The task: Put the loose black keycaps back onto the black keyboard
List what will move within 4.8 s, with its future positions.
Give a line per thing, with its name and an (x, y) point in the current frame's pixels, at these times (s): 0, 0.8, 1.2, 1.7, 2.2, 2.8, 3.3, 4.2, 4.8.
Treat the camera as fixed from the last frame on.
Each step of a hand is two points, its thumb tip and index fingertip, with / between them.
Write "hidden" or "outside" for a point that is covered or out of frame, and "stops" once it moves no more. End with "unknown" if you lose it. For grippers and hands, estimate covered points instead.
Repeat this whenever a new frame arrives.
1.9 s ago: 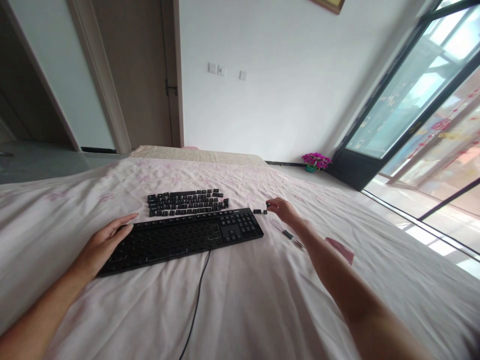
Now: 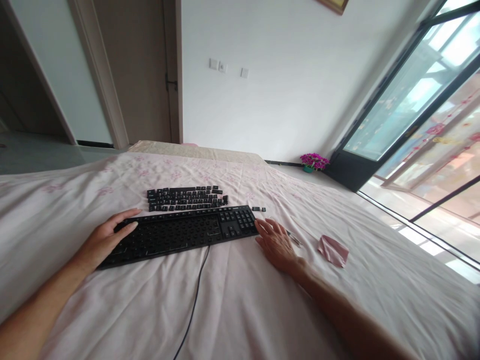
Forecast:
long black keycap: (256, 208) (256, 208) (255, 207) (253, 205) (248, 224) stops
right hand: (258, 237)/(253, 222) (262, 208)/(259, 207) (258, 208)/(255, 208) (255, 208)/(253, 205) (251, 228)/(248, 226) (249, 230)/(246, 229) stops

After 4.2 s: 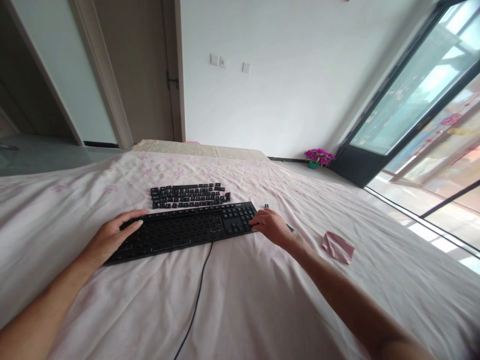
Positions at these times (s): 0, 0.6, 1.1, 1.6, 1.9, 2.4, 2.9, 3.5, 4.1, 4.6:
small black keycap: (266, 206) (266, 206) (266, 206) (266, 206) (266, 206) (266, 206) (266, 206) (266, 206) (258, 221) (257, 224)
right hand: (252, 226)/(249, 227) (251, 228)/(249, 229) (252, 226)/(250, 227) (252, 227)/(250, 228) (252, 227)/(250, 228) (256, 231)/(249, 229) (268, 218)/(258, 215) (268, 206)/(266, 206) (260, 222)/(258, 220) (259, 226)/(256, 225)

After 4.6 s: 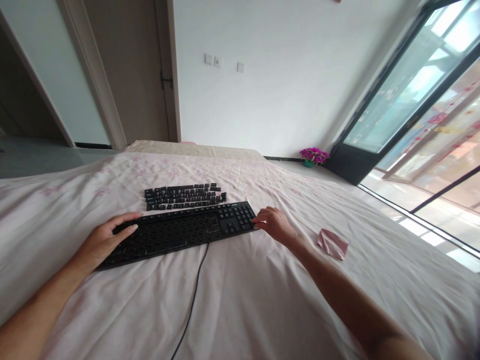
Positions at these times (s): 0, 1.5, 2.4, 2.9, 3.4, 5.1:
small black keycap: (253, 223) (250, 222) (202, 236) (202, 235) (202, 238) (254, 223)
left hand: (137, 226)/(140, 216) (139, 226)/(140, 216) (202, 237)/(197, 233) (199, 237)/(193, 234) (200, 238)/(192, 235) unknown
right hand: (255, 226)/(252, 224) (253, 223)/(249, 222) (204, 240)/(200, 235) (204, 239)/(202, 234) (206, 239)/(201, 235) (255, 225)/(254, 227)

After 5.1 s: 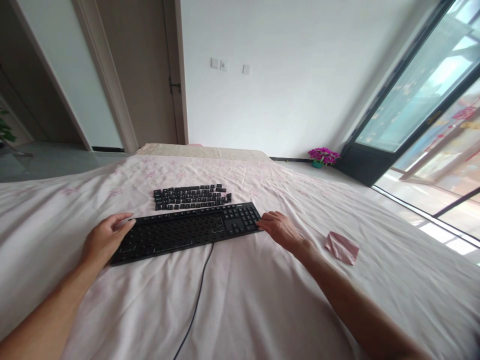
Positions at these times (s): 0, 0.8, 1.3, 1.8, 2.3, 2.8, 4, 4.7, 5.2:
right hand: (260, 226)/(258, 229) (271, 233)/(256, 228) (271, 225)/(262, 213) (274, 220)/(269, 210) (268, 212)/(265, 204) (268, 207)/(265, 201) (249, 219)/(248, 205) (239, 224)/(237, 207) (243, 221)/(241, 206)

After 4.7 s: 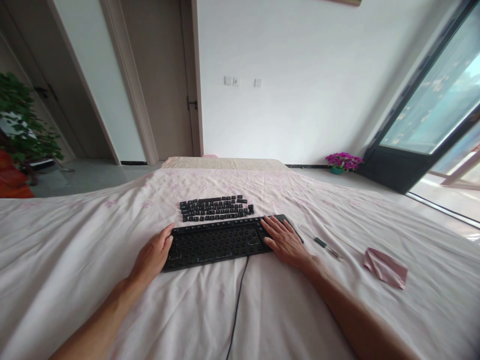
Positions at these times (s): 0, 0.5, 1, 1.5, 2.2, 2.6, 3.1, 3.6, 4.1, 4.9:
small black keycap: (185, 219) (185, 219) (185, 219) (185, 219) (185, 219) (184, 218) (190, 240) (187, 241) (189, 241) (183, 232)
right hand: (266, 238)/(263, 220) (270, 235)/(266, 219) (262, 219)/(261, 217) (195, 216)/(192, 217) (184, 214)/(185, 215) (184, 216)/(184, 216) (190, 240)/(188, 242) (187, 240)/(186, 244) (189, 242)/(187, 242) (182, 234)/(184, 234)

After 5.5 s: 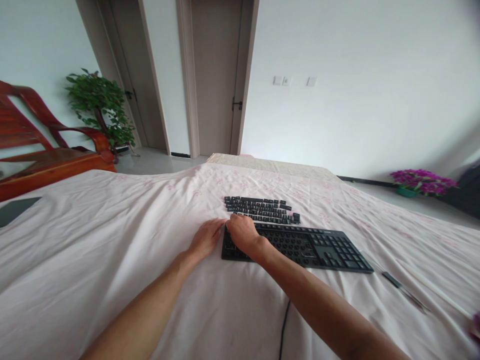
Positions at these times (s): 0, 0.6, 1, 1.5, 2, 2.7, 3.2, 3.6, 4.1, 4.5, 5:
small black keycap: (235, 213) (235, 213) (235, 213) (235, 213) (235, 214) (235, 226) stops
right hand: (233, 226)/(230, 229) (231, 238)/(228, 232) (243, 211)/(238, 212) (237, 212)/(237, 213) (237, 211)/(237, 212) (236, 228)/(235, 227) (235, 229)/(236, 229) (235, 227)/(237, 230) (236, 232)/(235, 232) (246, 222)/(238, 225) (241, 212)/(244, 213)

